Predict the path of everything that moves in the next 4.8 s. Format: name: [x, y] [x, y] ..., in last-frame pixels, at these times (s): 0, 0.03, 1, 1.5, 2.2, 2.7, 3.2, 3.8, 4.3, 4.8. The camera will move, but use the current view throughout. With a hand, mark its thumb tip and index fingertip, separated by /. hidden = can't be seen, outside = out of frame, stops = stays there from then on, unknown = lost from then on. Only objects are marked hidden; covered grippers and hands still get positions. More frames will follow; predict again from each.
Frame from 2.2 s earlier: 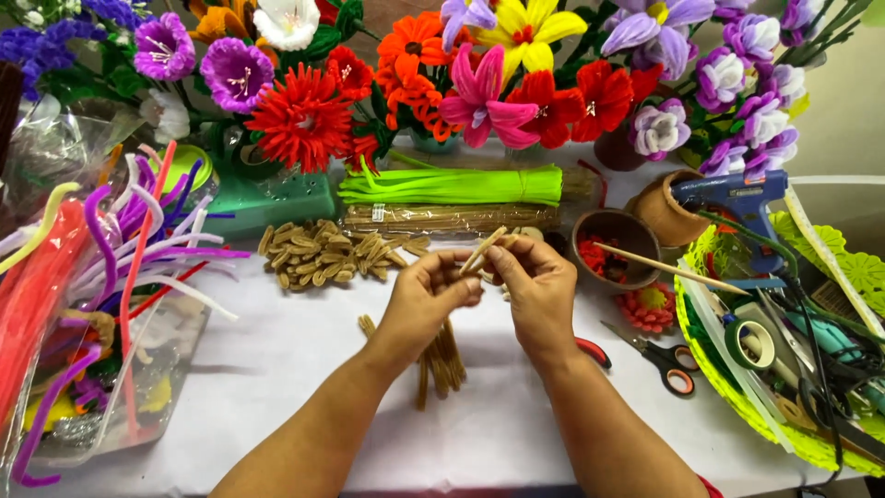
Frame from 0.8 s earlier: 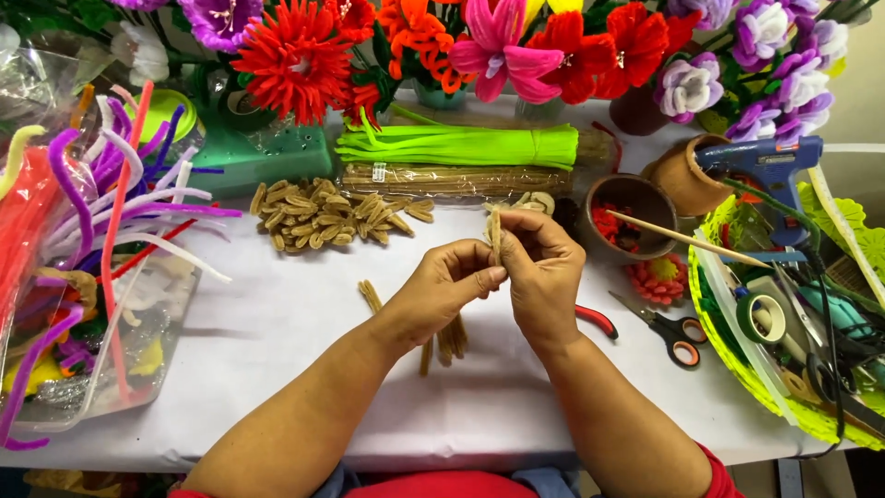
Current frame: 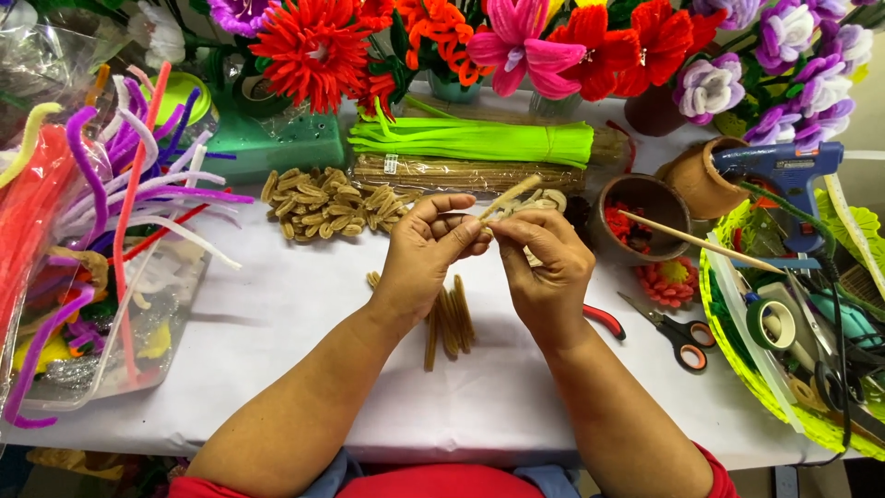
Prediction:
tan pipe cleaner piece: [503, 202] [505, 203] [513, 209] [519, 217] [512, 223] [482, 207] [497, 215] [505, 225] [506, 223] [483, 206]
left hand: [476, 222]/[473, 204] [476, 223]/[472, 202] [478, 225]/[454, 176] [480, 230]/[461, 181] [481, 241]/[482, 244] [462, 226]/[467, 230] [472, 236]/[474, 239] [479, 233]/[476, 242] [479, 232]/[480, 240] [462, 223]/[464, 230]
right hand: [497, 225]/[492, 224] [497, 224]/[493, 224] [491, 228]/[490, 225] [484, 227]/[488, 226] [481, 237]/[486, 234] [477, 239]/[488, 220] [484, 236]/[477, 240] [486, 237]/[482, 245] [488, 240]/[485, 237] [488, 236]/[492, 219]

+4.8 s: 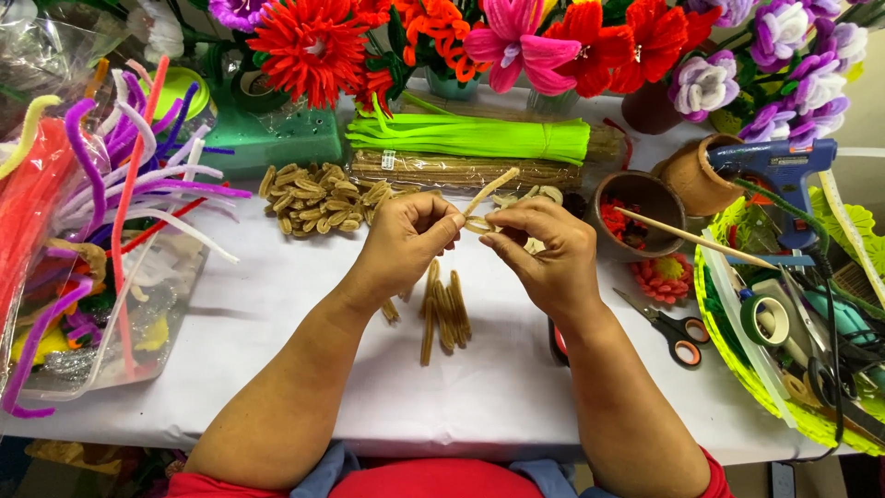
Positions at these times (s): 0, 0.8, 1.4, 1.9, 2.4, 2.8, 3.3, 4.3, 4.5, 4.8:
tan pipe cleaner piece: [480, 202] [484, 204] [488, 200] [503, 217] [503, 213] [498, 219] [502, 220] [497, 226] [492, 221] [484, 210]
left hand: [460, 219]/[461, 225] [463, 219]/[463, 226] [471, 215]/[474, 216] [492, 234]/[494, 234] [485, 230]/[487, 232] [482, 227]/[483, 234] [489, 235]/[489, 242] [480, 237]/[481, 243] [480, 230]/[479, 237] [476, 218]/[478, 228]
right hand: [485, 232]/[489, 215] [491, 225]/[489, 225] [537, 196]/[544, 186] [520, 201]/[535, 205] [500, 212]/[525, 201] [490, 228]/[510, 213] [505, 213]/[518, 206] [522, 203]/[528, 203] [519, 204]/[527, 198] [499, 218]/[499, 208]

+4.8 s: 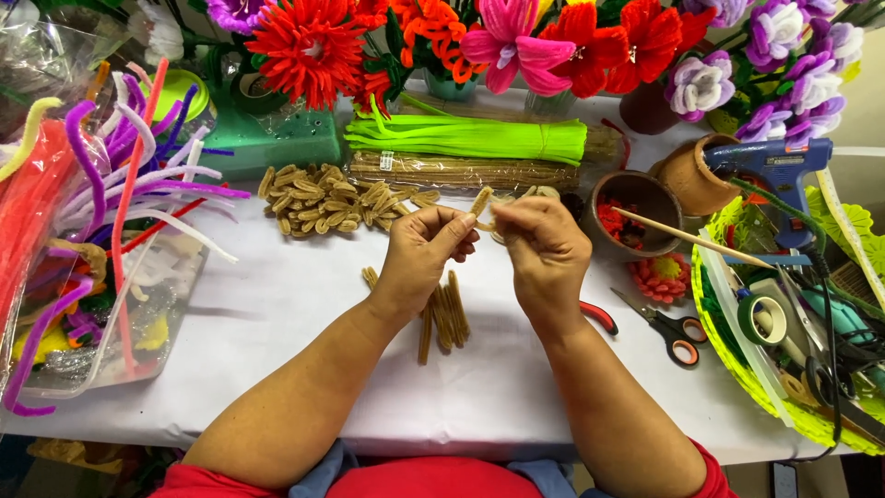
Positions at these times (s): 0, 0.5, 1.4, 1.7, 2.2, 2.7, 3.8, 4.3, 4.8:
tan pipe cleaner piece: [480, 209] [491, 207] [493, 215] [493, 216] [494, 231] [477, 213] [483, 221] [474, 216] [474, 222]
left hand: [473, 217]/[474, 227] [477, 221]/[481, 220] [480, 229]/[483, 228] [480, 233]/[482, 233] [487, 243]/[489, 244] [469, 225]/[471, 226] [471, 231]/[472, 235] [465, 223]/[465, 230] [465, 231]/[465, 236]
right hand: [495, 217]/[494, 207] [493, 218]/[485, 222] [491, 218]/[494, 217] [491, 218]/[494, 216] [500, 210]/[495, 210] [475, 235]/[480, 221] [486, 237]/[482, 227] [483, 232]/[483, 214] [485, 232]/[485, 225]

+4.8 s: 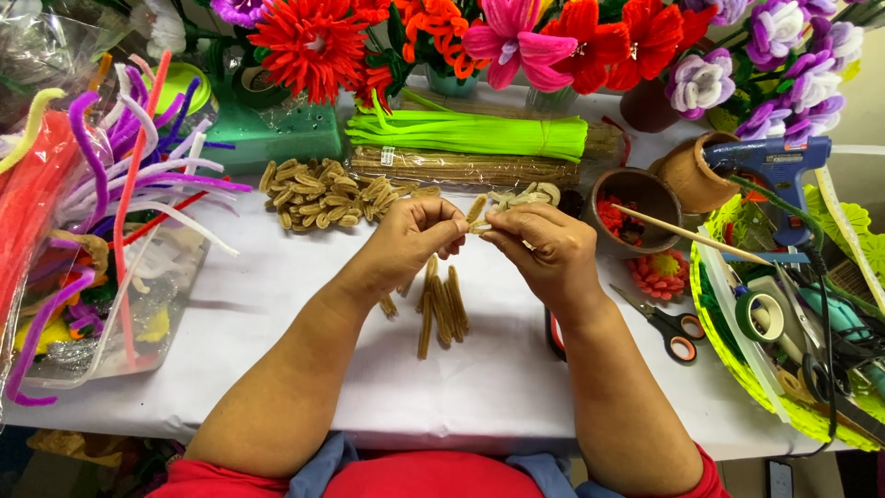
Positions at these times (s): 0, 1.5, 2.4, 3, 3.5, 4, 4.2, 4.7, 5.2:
tan pipe cleaner piece: [476, 217] [474, 202] [481, 223] [474, 217] [467, 226] [455, 205] [454, 206] [434, 183] [408, 172]
red and black handled pliers: [556, 329] [556, 329] [556, 329] [556, 329] [556, 329] [556, 329] [544, 307] [445, 243] [407, 234]
left hand: [466, 227]/[466, 232] [464, 212]/[465, 214] [476, 220]/[477, 220] [468, 207]/[468, 209] [480, 231]/[476, 223] [463, 209]/[462, 215] [460, 205]/[463, 210] [439, 183]/[447, 190] [416, 171]/[421, 182]
right hand: [487, 228]/[486, 220] [490, 222]/[494, 209] [484, 226]/[479, 232] [489, 220]/[481, 225] [481, 235]/[477, 236] [536, 280]/[560, 261] [527, 319]/[575, 292] [472, 257]/[488, 220] [431, 245]/[446, 216]

